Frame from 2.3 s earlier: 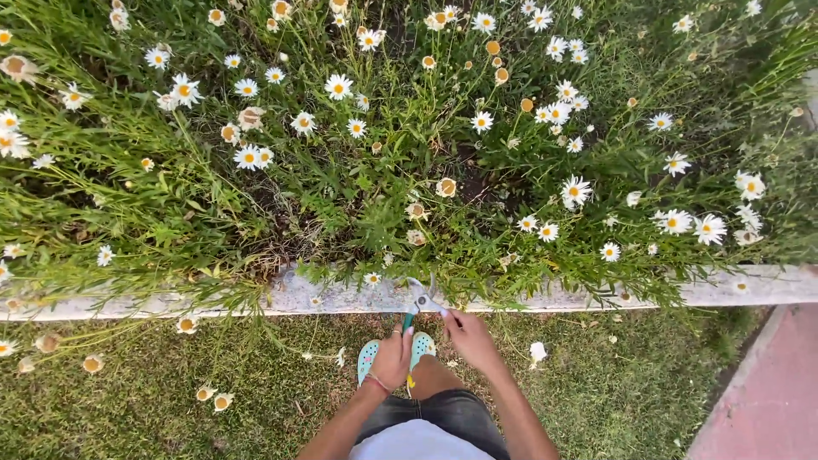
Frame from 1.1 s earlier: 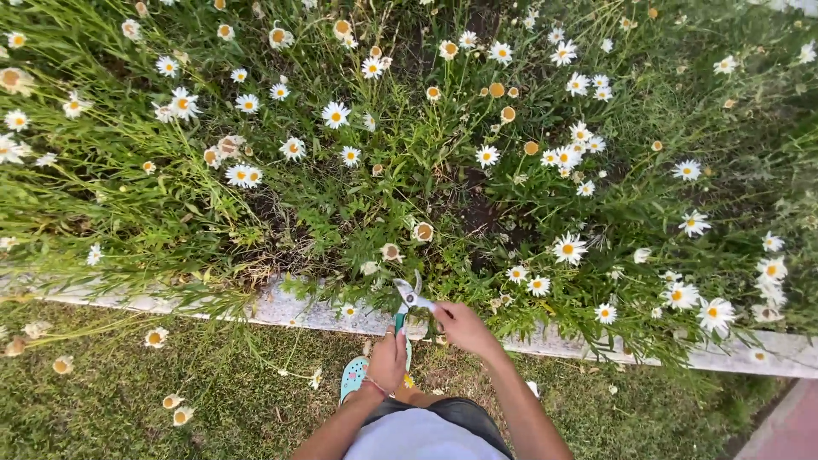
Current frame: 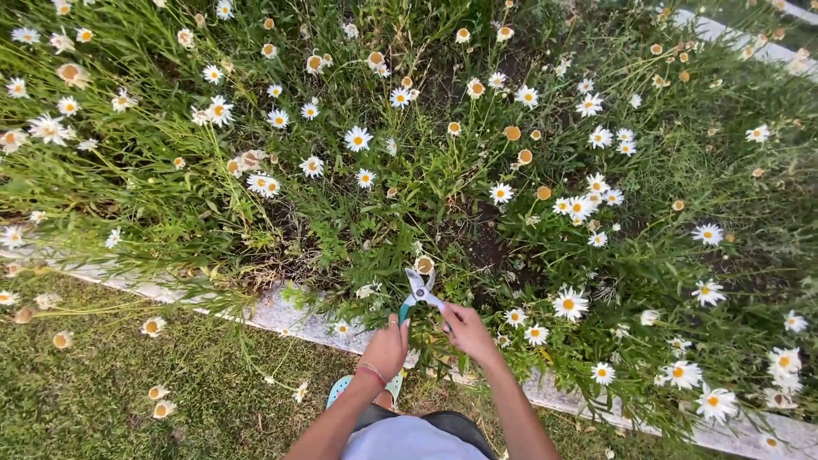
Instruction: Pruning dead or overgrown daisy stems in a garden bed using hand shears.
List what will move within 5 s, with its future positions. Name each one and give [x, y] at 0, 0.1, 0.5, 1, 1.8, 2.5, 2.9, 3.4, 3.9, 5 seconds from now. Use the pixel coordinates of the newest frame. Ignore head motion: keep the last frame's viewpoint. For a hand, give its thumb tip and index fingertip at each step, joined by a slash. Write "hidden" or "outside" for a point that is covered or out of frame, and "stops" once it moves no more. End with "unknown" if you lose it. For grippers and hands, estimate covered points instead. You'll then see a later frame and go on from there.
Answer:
green-handled pruning shears: [421, 296] [423, 290] [418, 277] [411, 344] [280, 327] [239, 211] [253, 189] [267, 207] [243, 185] [291, 97]
left hand: [411, 326]/[403, 327] [412, 318]/[406, 320] [418, 302]/[406, 301] [400, 374]/[394, 364] [271, 357]/[276, 350] [224, 237]/[237, 250] [243, 216]/[255, 232] [256, 239]/[265, 247] [237, 212]/[246, 227] [276, 119]/[284, 135]
right hand: [442, 309]/[438, 307] [445, 304]/[441, 301] [431, 295]/[426, 292] [434, 366]/[428, 353] [285, 352]/[294, 331] [241, 234]/[253, 229] [257, 205]/[263, 202] [278, 224]/[279, 219] [257, 193]/[258, 193] [298, 102]/[302, 109]

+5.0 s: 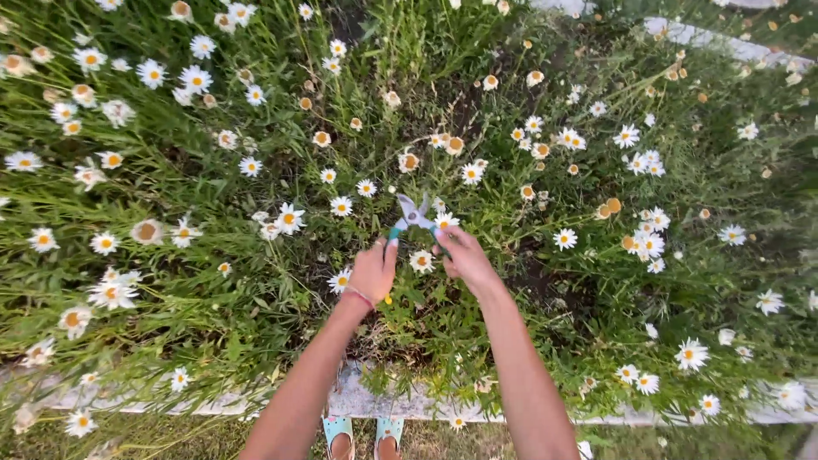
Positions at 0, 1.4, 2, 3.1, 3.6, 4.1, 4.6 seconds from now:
green-handled pruning shears: [413, 220] [433, 313] [423, 274] outside outside outside outside
left hand: [398, 244]/[396, 252] [419, 342]/[425, 354] [429, 296]/[434, 311] outside outside outside outside
right hand: [439, 235]/[433, 234] [455, 329]/[449, 327] [435, 288]/[432, 291] outside outside outside outside

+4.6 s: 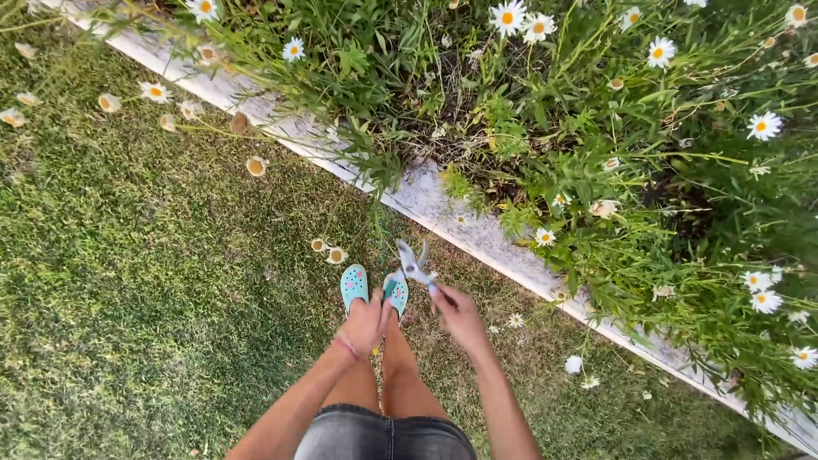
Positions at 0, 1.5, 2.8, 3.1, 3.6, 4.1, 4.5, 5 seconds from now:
green-handled pruning shears: [410, 272] [375, 270] [420, 280] [437, 262] [422, 245] [417, 245] [406, 245] [349, 261]
left hand: [396, 304]/[388, 300] [378, 296]/[371, 296] [423, 307]/[421, 306] [443, 283]/[451, 291] [440, 275]/[434, 274] [416, 277]/[407, 271] [418, 271]/[417, 279] [365, 288]/[361, 288]
right hand: [432, 294]/[430, 288] [387, 285]/[385, 278] [431, 289]/[431, 284] [442, 260]/[446, 270] [422, 251]/[423, 244] [431, 251]/[430, 249] [413, 257]/[416, 255] [355, 265]/[356, 260]

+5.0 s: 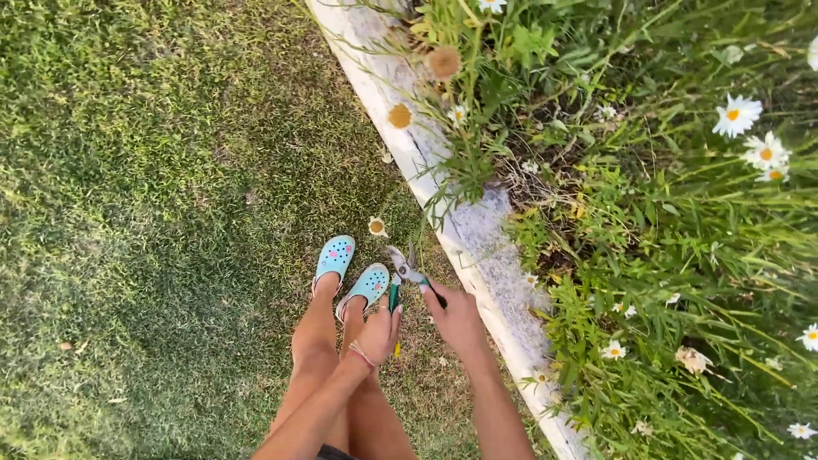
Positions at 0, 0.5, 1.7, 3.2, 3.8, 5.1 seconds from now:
green-handled pruning shears: [405, 273] [374, 231] [405, 171] [478, 211] [481, 77] outside
left hand: [404, 310]/[392, 301] [394, 262]/[389, 265] [395, 217]/[386, 218] [435, 252]/[427, 240] [430, 133]/[419, 151] [420, 85]/[409, 100]
right hand: [425, 292]/[422, 282] [381, 243]/[383, 235] [423, 200]/[424, 194] [524, 238]/[509, 219] [522, 119]/[506, 115] outside/[420, 0]

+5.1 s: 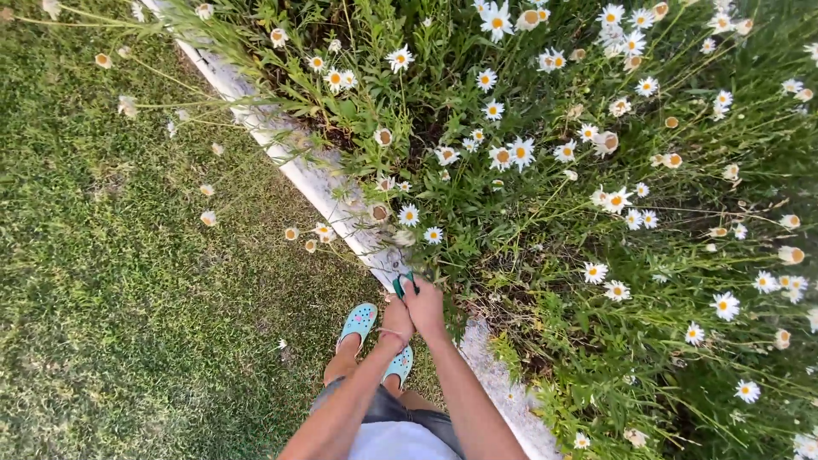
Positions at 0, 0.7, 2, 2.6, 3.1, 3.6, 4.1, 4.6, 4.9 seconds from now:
green-handled pruning shears: [399, 272] [398, 262] [330, 276] [316, 268] [312, 256] [300, 250] [362, 259] [384, 212] [382, 207]
left hand: [406, 304]/[401, 308] [388, 300]/[383, 300] [332, 304]/[328, 306] [336, 294]/[328, 295] [330, 284]/[327, 285] [314, 293]/[319, 297] [346, 284]/[345, 279] [375, 243]/[368, 248] [392, 242]/[385, 246]
right hand: [403, 286]/[400, 289] [417, 283]/[414, 276] [342, 274]/[345, 273] [317, 270]/[323, 266] [313, 255]/[318, 251] [306, 259]/[310, 249] [378, 269]/[379, 250] [404, 229]/[405, 221] [402, 229]/[400, 218]

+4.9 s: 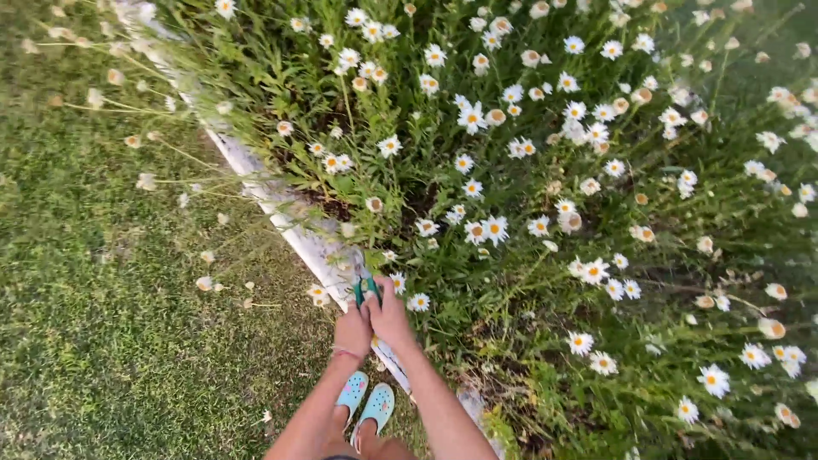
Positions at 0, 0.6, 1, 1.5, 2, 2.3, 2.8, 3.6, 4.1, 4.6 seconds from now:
green-handled pruning shears: [363, 275] [456, 334] [470, 274] [472, 242] [437, 267] [431, 246] [457, 256] [554, 228] [524, 272] [527, 250]
left hand: [371, 308]/[366, 311] [432, 367]/[426, 358] [450, 305]/[440, 303] [458, 279]/[449, 282] [419, 295]/[411, 293] [426, 275]/[418, 286] [433, 286]/[425, 286] [543, 259]/[530, 254] [497, 292]/[490, 286] [502, 271]/[492, 268]
right hand: [380, 296]/[380, 285] [481, 371]/[477, 358] [489, 301]/[485, 298] [483, 267]/[478, 261] [456, 278]/[451, 277] [445, 252]/[443, 254] [477, 277]/[474, 272] [566, 257]/[562, 255] [544, 290]/[534, 298] [547, 268]/[538, 267]

